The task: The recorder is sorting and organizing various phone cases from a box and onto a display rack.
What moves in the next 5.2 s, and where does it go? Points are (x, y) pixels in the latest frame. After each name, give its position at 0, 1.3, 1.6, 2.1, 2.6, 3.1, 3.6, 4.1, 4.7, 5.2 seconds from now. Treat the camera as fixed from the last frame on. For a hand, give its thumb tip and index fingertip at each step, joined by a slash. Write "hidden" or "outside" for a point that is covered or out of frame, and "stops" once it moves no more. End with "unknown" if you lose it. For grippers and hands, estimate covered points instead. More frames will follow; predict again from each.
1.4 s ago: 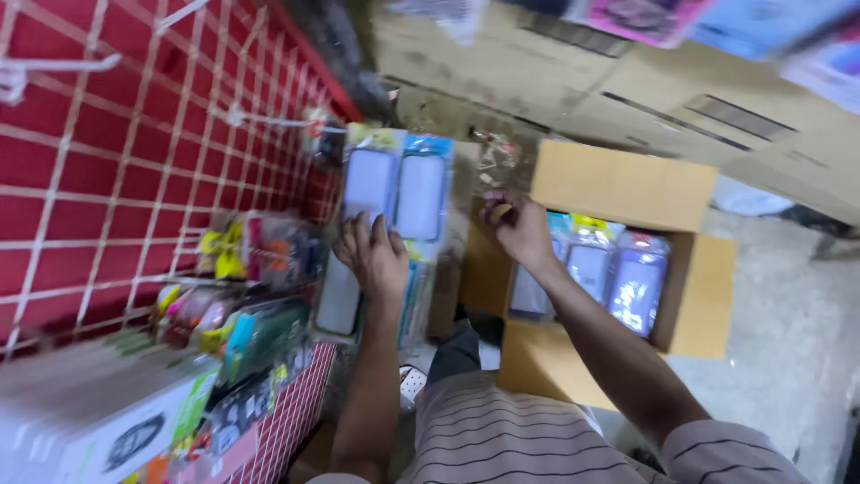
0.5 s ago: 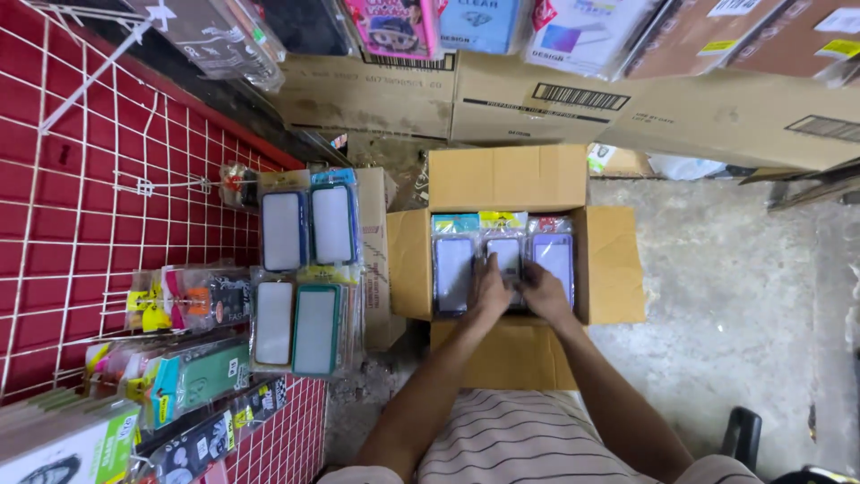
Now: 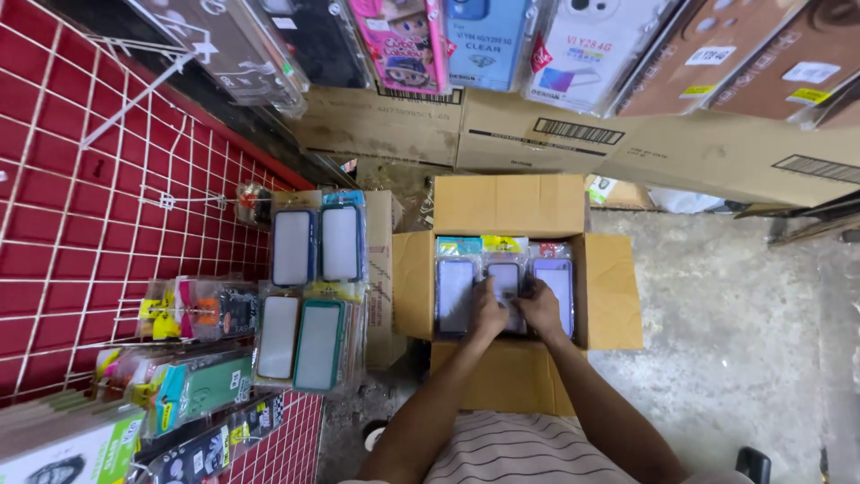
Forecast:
black-rimmed phone case: (504, 288) (516, 263) (516, 258) (518, 234) (524, 221) (508, 226) (488, 251) (486, 264) (481, 266) (488, 264)
clear plastic sleeve with barcode label: (504, 281) (518, 253) (518, 249) (522, 223) (532, 210) (523, 212) (513, 228) (510, 244) (503, 248) (517, 237)
left hand: (502, 300)/(491, 274) (488, 313)/(487, 310) (479, 303)/(480, 295) (502, 307)/(501, 297) (483, 284)/(483, 267) (466, 264)/(474, 261) (452, 287)/(453, 282) (450, 296)/(451, 290) stops
right hand: (513, 299)/(524, 284) (529, 262)/(525, 256) (529, 260)/(524, 249) (537, 235)/(533, 225) (542, 231)/(540, 214) (523, 239)/(519, 227) (549, 235)/(547, 224) (541, 240)/(531, 228) (530, 240)/(516, 229) (556, 227)/(543, 220)

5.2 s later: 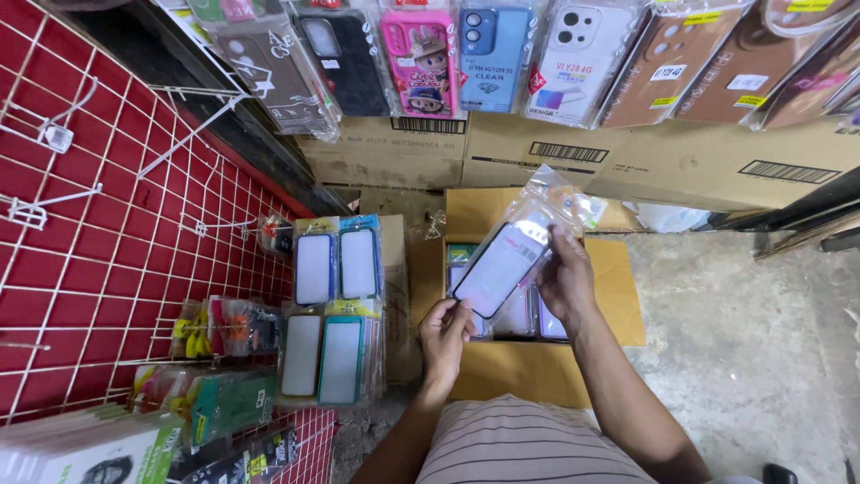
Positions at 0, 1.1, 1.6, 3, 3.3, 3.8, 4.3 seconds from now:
black-rimmed phone case: (500, 269) (450, 300) (503, 250) (370, 281) (367, 274) (357, 275) (361, 269)
clear plastic sleeve with barcode label: (525, 241) (547, 223) (530, 226) (370, 273) (366, 267) (357, 268) (361, 262)
left hand: (465, 304)/(464, 304) (408, 317)/(408, 306) (466, 275)/(465, 261) (362, 315)/(354, 309) (356, 306)/(339, 303) (361, 306)/(354, 295) (393, 297)/(388, 283)
right hand: (560, 231)/(547, 225) (561, 228)/(548, 212) (546, 243)/(524, 242) (372, 251)/(376, 248) (375, 246)/(379, 239) (371, 251)/(378, 227) (434, 271)/(436, 254)

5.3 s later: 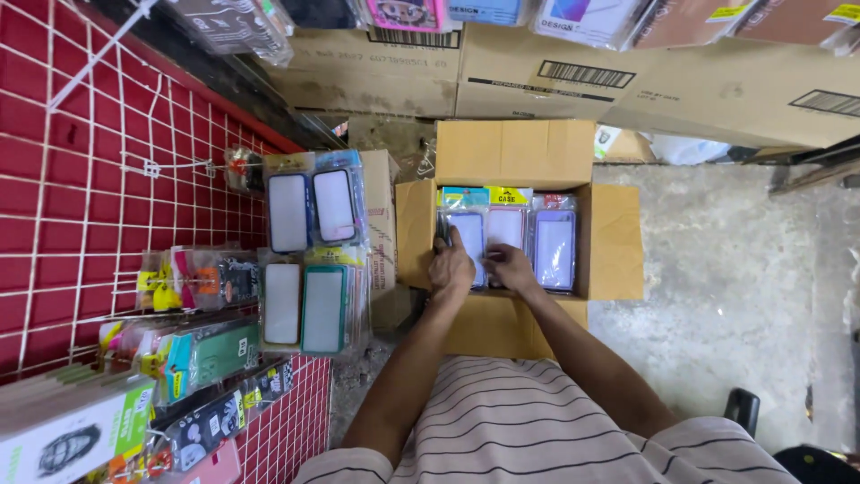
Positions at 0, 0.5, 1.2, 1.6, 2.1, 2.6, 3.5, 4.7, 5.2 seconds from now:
blue-rimmed phone case: (466, 246) (481, 237) (535, 189) (529, 188) (514, 205) (485, 234) (496, 200) (434, 223) (348, 236)
clear plastic sleeve: (466, 239) (481, 229) (540, 176) (541, 170) (545, 174) (557, 165) (551, 161) (441, 214) (351, 224)
left hand: (464, 261)/(447, 226) (469, 242)/(457, 224) (506, 278)/(515, 266) (484, 242)/(477, 232) (469, 249)/(464, 240) (448, 269)/(446, 265) (453, 241)/(452, 225) (407, 265)/(404, 260) (335, 286)/(326, 271)
right hand: (482, 261)/(484, 251) (498, 248)/(492, 239) (547, 205)/(539, 188) (536, 210)/(529, 193) (544, 210)/(536, 194) (549, 202)/(545, 185) (525, 216)/(520, 195) (477, 189)/(470, 171) (372, 196)/(372, 197)

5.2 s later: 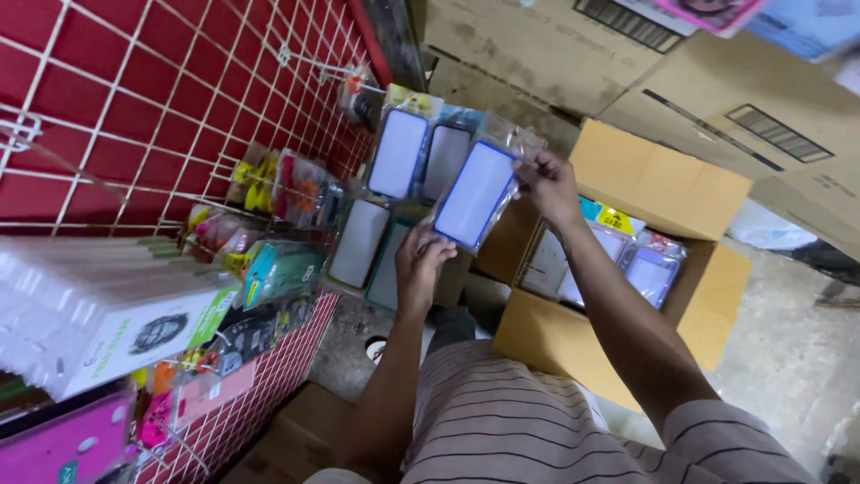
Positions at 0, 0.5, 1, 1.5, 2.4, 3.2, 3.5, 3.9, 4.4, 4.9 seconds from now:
blue-rimmed phone case: (474, 194) (400, 168) (390, 160) (418, 143) stops
clear plastic sleeve: (481, 183) (402, 159) (392, 153) (422, 134) stops
brown-rimmed phone case: (546, 263) (546, 263) (546, 263) (546, 263) (571, 256) (616, 257) (689, 265) (736, 261) (736, 266) (744, 261)
plastic sleeve with teal header: (551, 253) (551, 253) (551, 253) (551, 253) (575, 246) (625, 245) (703, 250) (758, 247) (758, 251) (768, 247)
left hand: (440, 238)/(432, 218) (380, 204)/(359, 193) (372, 197)/(348, 184) (475, 201)/(468, 181) (563, 256)/(551, 225) (604, 250)/(600, 237) (665, 252)/(666, 208) (666, 309)/(673, 282) (654, 290)/(666, 275) (658, 310)/(672, 305)
right hand: (516, 164)/(514, 164) (428, 135)/(426, 132) (423, 128)/(440, 89) (526, 192)/(536, 171) (595, 293)/(606, 273) (624, 267)/(619, 254) (688, 273)/(689, 251) (727, 270)/(734, 251) (725, 275)/(734, 258) (734, 268)/(739, 253)

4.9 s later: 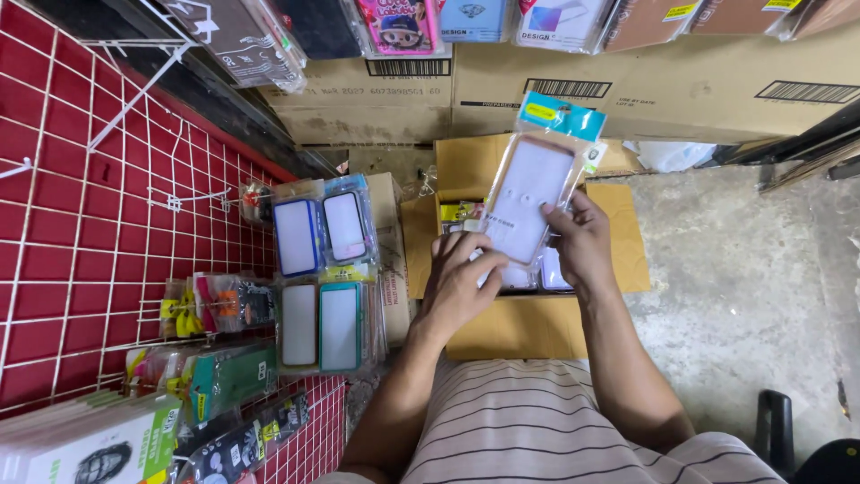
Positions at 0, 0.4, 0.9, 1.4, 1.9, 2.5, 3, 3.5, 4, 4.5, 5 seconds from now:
brown-rimmed phone case: (527, 202) (525, 191) (512, 198) (493, 222) (481, 236) (422, 272) (509, 195) (514, 203) (505, 204) (442, 217) (354, 242)
plastic sleeve with teal header: (535, 183) (535, 173) (530, 175) (524, 189) (533, 180) (549, 173) (533, 169) (528, 186) (517, 188) (445, 203) (354, 231)
left hand: (497, 272)/(501, 262) (480, 256)/(480, 245) (472, 247)/(472, 239) (456, 264)/(455, 265) (441, 281)/(443, 280) (374, 298)/(379, 288) (455, 238)/(454, 226) (467, 242)/(465, 234) (459, 247)/(449, 233) (414, 268)/(403, 260) (340, 291)/(338, 287)
right hand: (547, 207)/(545, 194) (547, 199)/(543, 183) (530, 212)/(532, 195) (547, 204)/(544, 189) (538, 199)/(523, 187) (558, 190)/(545, 180) (531, 207)/(524, 213) (537, 211)/(531, 201) (531, 211)/(524, 205) (468, 190)/(467, 183) (362, 209)/(370, 215)

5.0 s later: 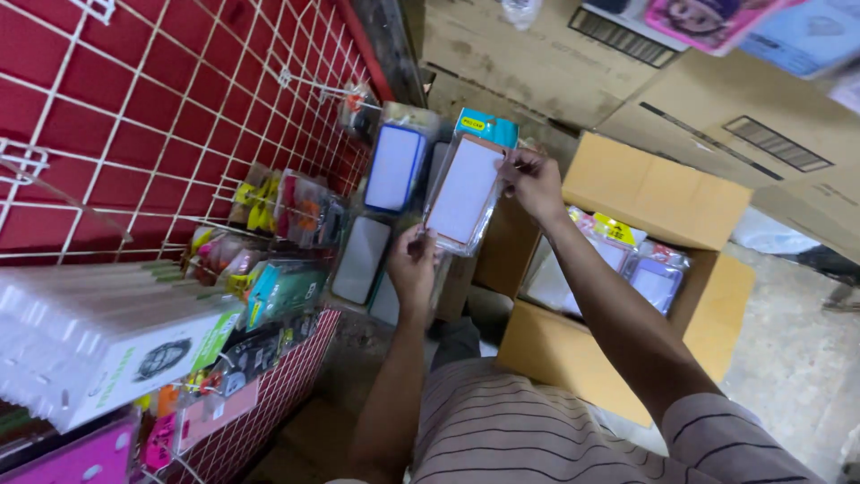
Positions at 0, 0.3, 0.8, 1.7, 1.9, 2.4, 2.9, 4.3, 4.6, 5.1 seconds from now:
brown-rimmed phone case: (465, 190) (444, 178) (447, 179) (471, 174) stops
plastic sleeve with teal header: (470, 177) (448, 167) (450, 168) (474, 165) stops
white phone case in clear sleeve: (551, 276) (551, 276) (551, 276) (551, 276) (574, 263) (581, 270) (631, 265) (715, 252) (709, 255) (703, 254)
left hand: (432, 234)/(427, 227) (419, 216)/(405, 204) (427, 216)/(415, 202) (581, 258)/(581, 235) (573, 277)/(569, 240) (558, 271)/(550, 242) (610, 273)/(612, 264) (619, 281)/(616, 264) (609, 283)/(613, 271) (616, 278)/(609, 281)
right hand: (497, 162)/(501, 171) (469, 151)/(475, 152) (469, 157)/(489, 126) (623, 275)/(643, 258) (624, 298)/(644, 278) (608, 301)/(624, 284) (641, 281)/(632, 271) (707, 285)/(703, 262) (702, 289)/(698, 268) (706, 284)/(695, 270)

